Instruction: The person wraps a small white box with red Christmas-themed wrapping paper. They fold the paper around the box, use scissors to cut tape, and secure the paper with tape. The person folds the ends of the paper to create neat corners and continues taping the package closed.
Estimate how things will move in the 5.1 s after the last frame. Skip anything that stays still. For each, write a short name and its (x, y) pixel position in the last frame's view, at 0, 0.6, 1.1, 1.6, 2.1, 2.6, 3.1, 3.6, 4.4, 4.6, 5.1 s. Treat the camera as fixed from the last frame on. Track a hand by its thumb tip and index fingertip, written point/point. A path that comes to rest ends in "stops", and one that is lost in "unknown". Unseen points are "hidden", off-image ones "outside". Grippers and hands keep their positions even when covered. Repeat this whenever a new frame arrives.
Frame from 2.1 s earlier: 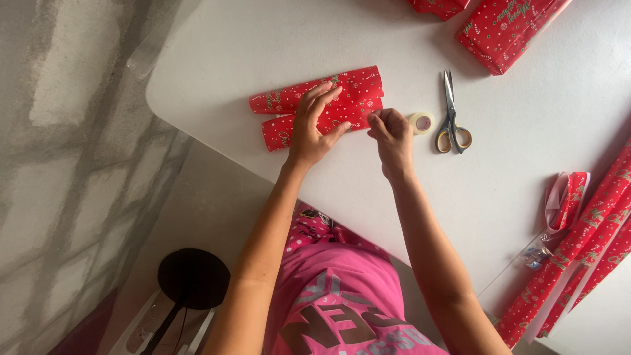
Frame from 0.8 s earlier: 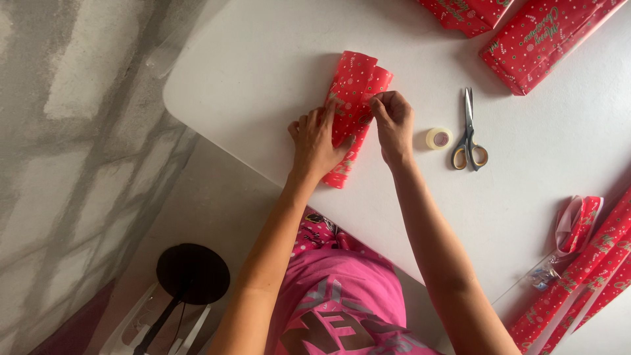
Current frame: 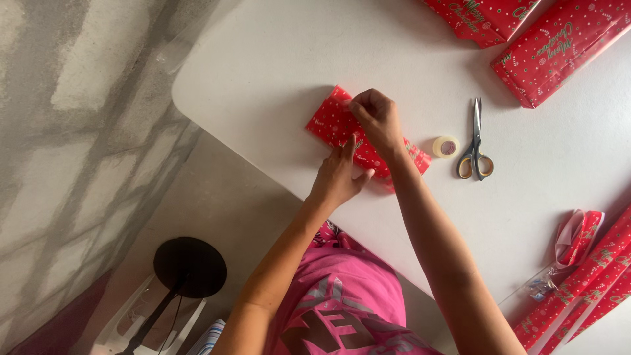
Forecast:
left hand: (372, 173)/(350, 134) (373, 177)/(358, 148) (364, 160)/(358, 147) (354, 148)/(352, 148) (352, 144)/(350, 142) (343, 141)/(349, 139) (340, 133)/(350, 127) (350, 122)/(352, 122) (356, 143)/(355, 137) stops
right hand: (354, 103)/(352, 105) (332, 119)/(333, 122) (363, 126)/(367, 126) (375, 126)/(379, 125) (382, 116)/(385, 116) (377, 109)/(381, 109) (379, 99)/(382, 100) (379, 103)/(383, 102) (374, 111)/(379, 110) (372, 113)/(375, 112) (373, 127)/(375, 126)

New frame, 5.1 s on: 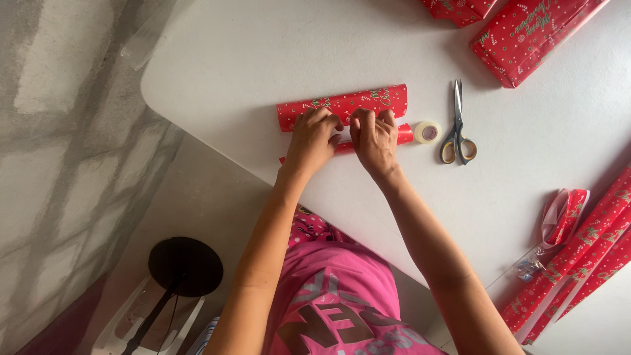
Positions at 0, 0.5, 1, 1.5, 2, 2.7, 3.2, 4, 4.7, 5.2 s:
red Christmas wrapping paper around a small box: (345, 120) (342, 122) (341, 123) (343, 124) (343, 122) (343, 114) (339, 107) (341, 117) stops
left hand: (338, 136)/(338, 130) (341, 146)/(338, 136) (338, 140)/(336, 132) (339, 140)/(336, 135) (338, 140)/(335, 136) (338, 134)/(326, 143) (340, 141)/(316, 146) (341, 144)/(334, 140) (323, 119)/(323, 121) (322, 118)/(324, 118)
right hand: (356, 116)/(358, 115) (356, 133)/(360, 132) (354, 147)/(358, 146) (354, 150)/(357, 152) (355, 146)/(358, 148) (356, 117)/(359, 119) (353, 95)/(355, 98) (351, 86)/(354, 86) (350, 79)/(353, 80) (348, 81)/(352, 83)

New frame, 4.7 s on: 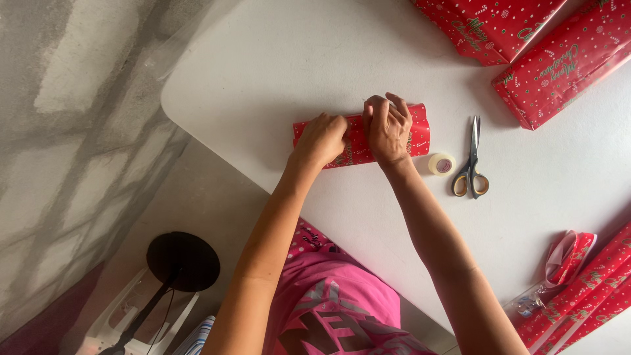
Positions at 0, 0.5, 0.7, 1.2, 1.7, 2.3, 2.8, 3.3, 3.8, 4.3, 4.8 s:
left hand: (339, 135)/(339, 137) (338, 135)/(340, 134) (339, 135)/(341, 131) (349, 145)/(351, 137) (352, 141)/(354, 128) (352, 140)/(353, 128) (360, 143)/(363, 137) (360, 153)/(357, 148) (364, 155)/(360, 141) stops
right hand: (370, 101)/(373, 102) (367, 102)/(371, 104) (368, 103)/(372, 105) (370, 103)/(373, 104) (370, 104)/(375, 104) (369, 103)/(375, 101) (371, 96)/(377, 96) (371, 95)/(378, 95) (376, 95)/(381, 93) (379, 110)/(377, 110) (370, 126)/(371, 126)

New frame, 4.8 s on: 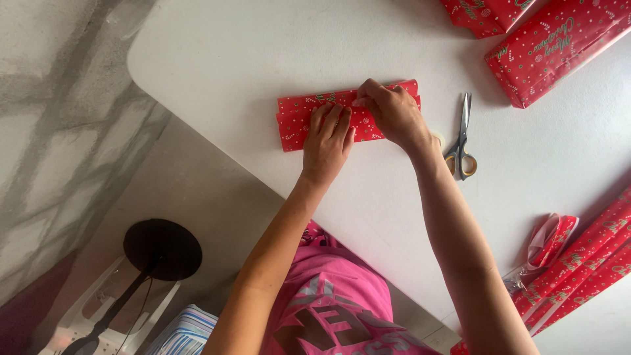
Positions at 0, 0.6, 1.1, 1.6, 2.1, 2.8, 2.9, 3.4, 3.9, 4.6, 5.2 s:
red Christmas wrapping paper around a small box: (349, 116) (350, 115) (349, 114) (349, 114) (347, 113) (346, 111) (346, 112) (346, 109) stops
left hand: (353, 128)/(346, 110) (353, 126)/(343, 116) (353, 126)/(347, 112) (351, 126)/(345, 106) (351, 124)/(343, 103) (356, 127)/(343, 94) (358, 127)/(344, 93) (366, 138)/(342, 87) (354, 131)/(358, 83) (352, 133)/(357, 88) (345, 126)/(354, 86)
right hand: (361, 94)/(362, 95) (358, 94)/(360, 96) (359, 94)/(361, 96) (353, 96)/(363, 97) (355, 92)/(366, 87) (356, 99)/(369, 95) (354, 98)/(368, 94) (363, 90)/(368, 90) (355, 120)/(367, 86) (352, 124)/(375, 91) (352, 123)/(375, 91)

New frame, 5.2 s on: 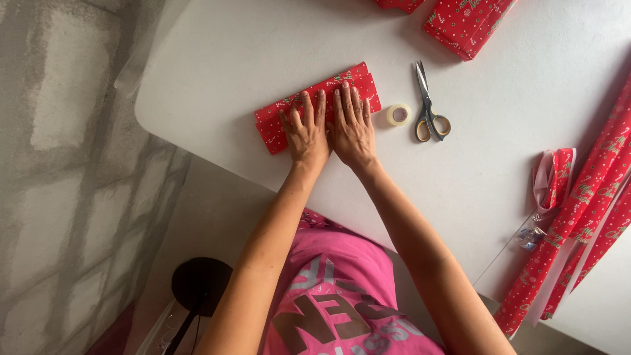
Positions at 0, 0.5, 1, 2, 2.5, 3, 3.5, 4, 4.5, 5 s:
red Christmas wrapping paper around a small box: (318, 108) (315, 107) (313, 111) (313, 124) (315, 129) (317, 134) (319, 137) (321, 138) (326, 146) (326, 148)
left hand: (325, 128)/(320, 91) (325, 131)/(315, 91) (326, 120)/(346, 88) (336, 123)/(345, 90) (331, 131)/(339, 97) (335, 142)/(339, 84) (337, 136)/(345, 95) (339, 142)/(344, 96) (338, 137)/(341, 99) (335, 125)/(338, 101)
right hand: (328, 124)/(339, 90) (327, 129)/(340, 94) (340, 124)/(348, 95) (344, 120)/(348, 94) (343, 125)/(343, 97) (348, 131)/(351, 101) (350, 130)/(355, 103) (349, 125)/(357, 105) (349, 125)/(352, 106) (344, 128)/(348, 107)

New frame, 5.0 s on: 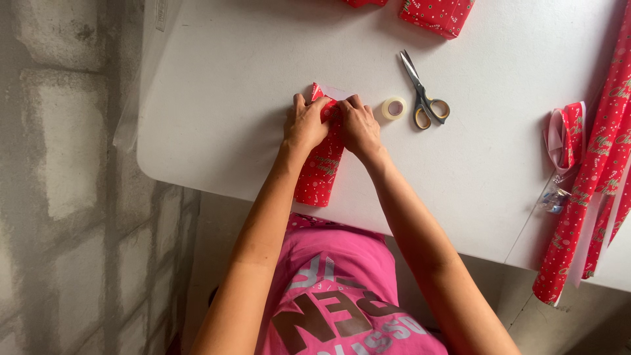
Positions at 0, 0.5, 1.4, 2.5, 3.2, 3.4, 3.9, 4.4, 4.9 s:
left hand: (328, 123)/(327, 100) (315, 118)/(325, 98) (328, 118)/(310, 88) (317, 92)/(311, 91) (317, 84)/(316, 83) (318, 81)/(314, 82) (322, 90)/(317, 81) (334, 114)/(344, 97) (337, 119)/(354, 111)
right hand: (337, 124)/(338, 104) (334, 116)/(333, 101) (333, 126)/(326, 103) (335, 114)/(322, 103) (335, 113)/(322, 102) (337, 114)/(323, 103) (332, 113)/(326, 103) (344, 118)/(345, 105) (359, 112)/(370, 111)

